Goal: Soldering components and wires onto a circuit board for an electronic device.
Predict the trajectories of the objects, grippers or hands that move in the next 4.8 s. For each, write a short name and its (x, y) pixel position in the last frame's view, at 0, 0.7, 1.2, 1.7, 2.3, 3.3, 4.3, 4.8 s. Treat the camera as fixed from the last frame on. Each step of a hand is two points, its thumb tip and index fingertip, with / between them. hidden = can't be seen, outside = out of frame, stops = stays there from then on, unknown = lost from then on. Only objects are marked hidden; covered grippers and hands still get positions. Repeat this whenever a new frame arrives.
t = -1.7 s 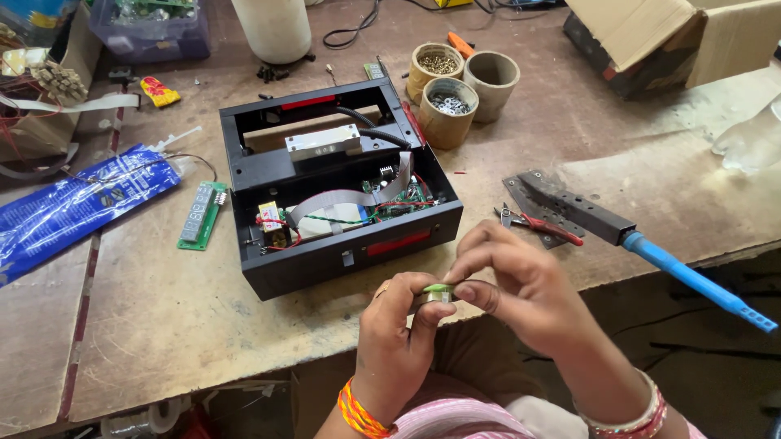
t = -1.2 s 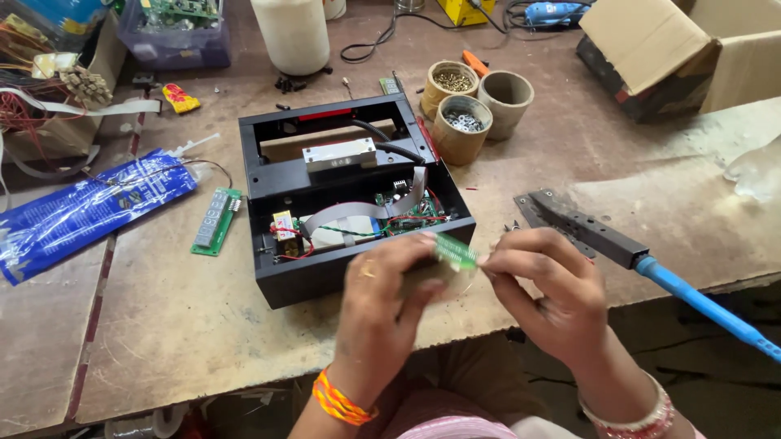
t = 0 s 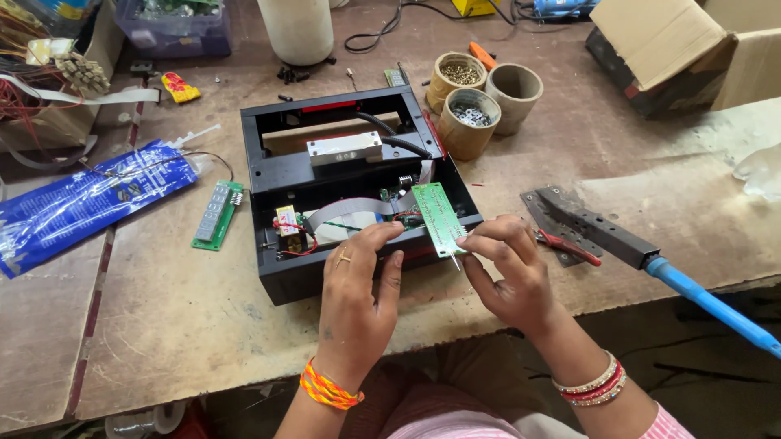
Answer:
blue-handled soldering iron: (682, 284) (682, 284) (682, 284) (682, 284) (682, 284) (699, 276) (615, 224) (613, 233)
silver solder wire: hidden hidden (246, 401) (257, 345) (360, 297) (366, 273) (372, 309) (373, 310)
left hand: (398, 257)/(396, 227) (234, 420)/(184, 436) (311, 402)/(307, 386) (330, 334)/(323, 306) (467, 276)/(463, 270) (426, 235)/(420, 228) (417, 255)/(407, 253) (417, 255)/(407, 253)
right hand: (463, 253)/(463, 242) (487, 297)/(493, 295) (414, 380)/(395, 353) (457, 349)/(443, 354) (477, 292)/(456, 291) (685, 280)/(710, 278) (636, 248)/(631, 229) (635, 259)/(632, 238)

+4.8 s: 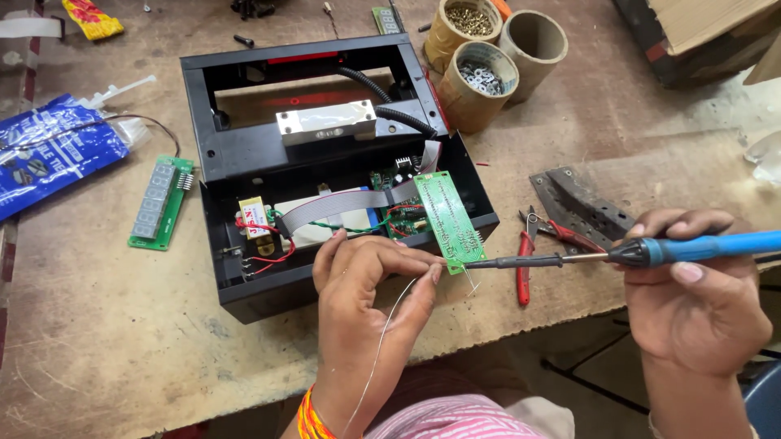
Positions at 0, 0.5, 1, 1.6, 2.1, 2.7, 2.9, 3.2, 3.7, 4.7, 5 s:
left hand: (434, 275)/(423, 275) (434, 277)/(424, 277) (436, 279)/(425, 277) (436, 281)/(429, 278) (436, 278)/(427, 278) (436, 278)/(430, 277) (438, 278)/(432, 276) stops

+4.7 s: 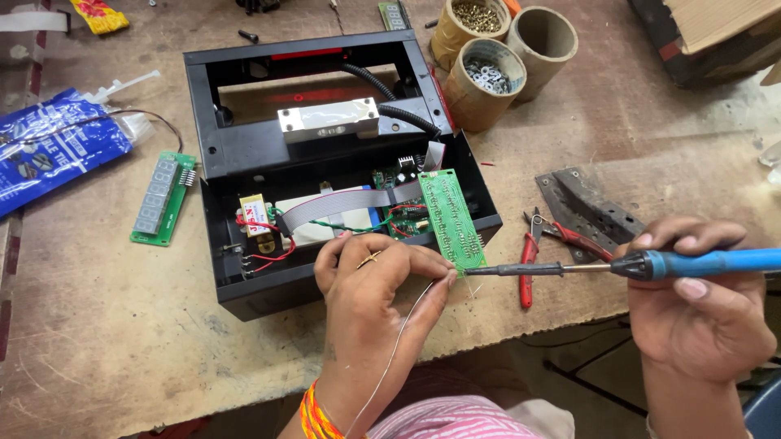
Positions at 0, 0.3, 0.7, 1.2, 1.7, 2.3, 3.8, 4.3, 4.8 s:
blue-handled soldering iron: (672, 263) (676, 264) (672, 268) (673, 272) (676, 272) (673, 272) outside (746, 345) (711, 302)
left hand: (447, 282)/(442, 280) (446, 281)/(440, 280) (446, 279)/(437, 272) (436, 274)/(434, 263) (435, 278)/(436, 269) (435, 280)/(435, 271) outside (388, 243)/(387, 221) (349, 248)/(348, 235)
right hand: (686, 294)/(687, 268) (694, 296)/(693, 268) (683, 299)/(693, 270) (692, 304)/(694, 277) (691, 302)/(694, 278) (689, 304)/(691, 277) outside (746, 353)/(765, 348) (544, 278)/(536, 263)

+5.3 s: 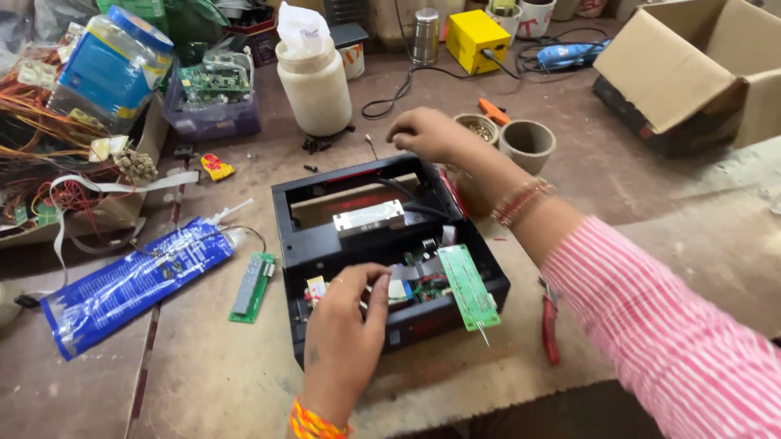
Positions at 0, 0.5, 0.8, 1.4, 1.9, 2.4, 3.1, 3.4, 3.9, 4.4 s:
twisted red-black wire with connector: (373, 150) (391, 146) (398, 48) (369, 236) (393, 242) (382, 234) (374, 274) (375, 271) (384, 257) (377, 260)
left hand: (385, 281)/(381, 274) (378, 274)/(376, 267) (376, 244)/(365, 213) (357, 222)/(384, 206) (369, 219)/(391, 207) (356, 220)/(376, 208) (475, 290)/(478, 277) (477, 284)/(477, 274) (473, 277)/(474, 263) (471, 277)/(470, 251)
right hand: (397, 144)/(393, 140) (379, 132)/(388, 132) (441, 20)/(431, 44) (475, 319)/(451, 293) (516, 293)/(514, 276) (485, 312)/(485, 287) (496, 292)/(497, 260) (493, 284)/(493, 261) (499, 260)/(490, 245) (493, 279)/(492, 267)

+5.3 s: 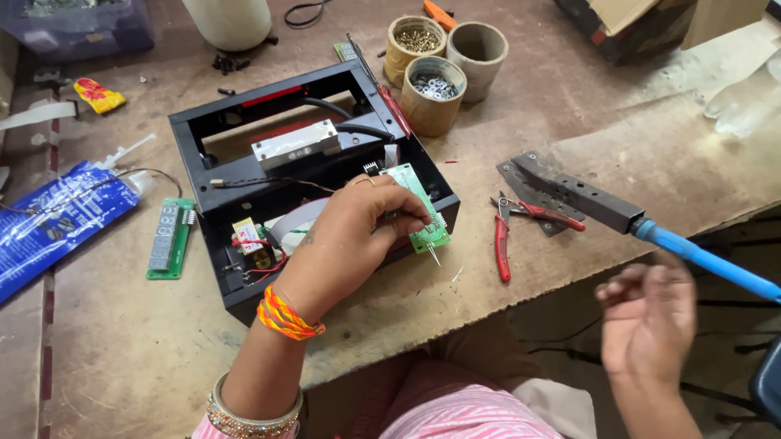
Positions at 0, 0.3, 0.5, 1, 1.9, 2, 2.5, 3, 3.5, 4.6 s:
blue-handled soldering iron: (671, 243) (669, 241) (707, 249) (691, 230) (603, 222) (599, 225) (583, 225) (573, 222) (589, 221) (603, 222)
twisted red-black wire with connector: (311, 184) (311, 183) (307, 183) (301, 179) (295, 179) (295, 180) (294, 181) (292, 180) (291, 180) (297, 184)
left hand: (415, 229)/(419, 220) (413, 230)/(417, 225) (410, 231)/(413, 224) (406, 231)/(409, 224) (404, 228)/(401, 221) (403, 229)/(401, 222) (400, 232)/(400, 223) (397, 233)/(398, 223) (400, 230)/(400, 222) (410, 231)/(408, 222)
right hand: (652, 272)/(650, 261) (662, 242)/(684, 235) (694, 252)/(710, 251) (710, 236)/(696, 231) (629, 228)/(623, 223) (624, 228)/(619, 224) (604, 229)/(599, 225) (596, 227)/(591, 222) (614, 225)/(611, 222) (626, 228)/(623, 222)

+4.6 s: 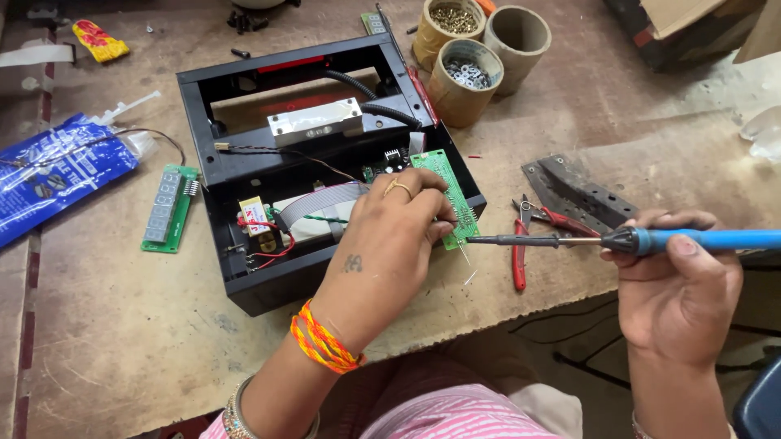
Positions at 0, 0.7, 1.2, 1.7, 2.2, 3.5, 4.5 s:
green display circuit board: (449, 199) (449, 199) (449, 199) (444, 194) (442, 192) (439, 191) (432, 186)
blue-handled soldering iron: (660, 240) (651, 240) (654, 242) (654, 241) (658, 241) (644, 233) (667, 236)
left hand: (444, 228)/(442, 218) (448, 230)/(448, 226) (446, 229)/(449, 220) (447, 230)/(450, 220) (448, 231)/(452, 224) (440, 235)/(448, 222) (427, 243)/(440, 229)
right hand: (675, 248)/(672, 241) (667, 248)/(661, 239) (672, 247)/(664, 240) (671, 250)/(667, 241) (674, 250)/(669, 241) (662, 243)/(658, 232) (673, 247)/(673, 233)

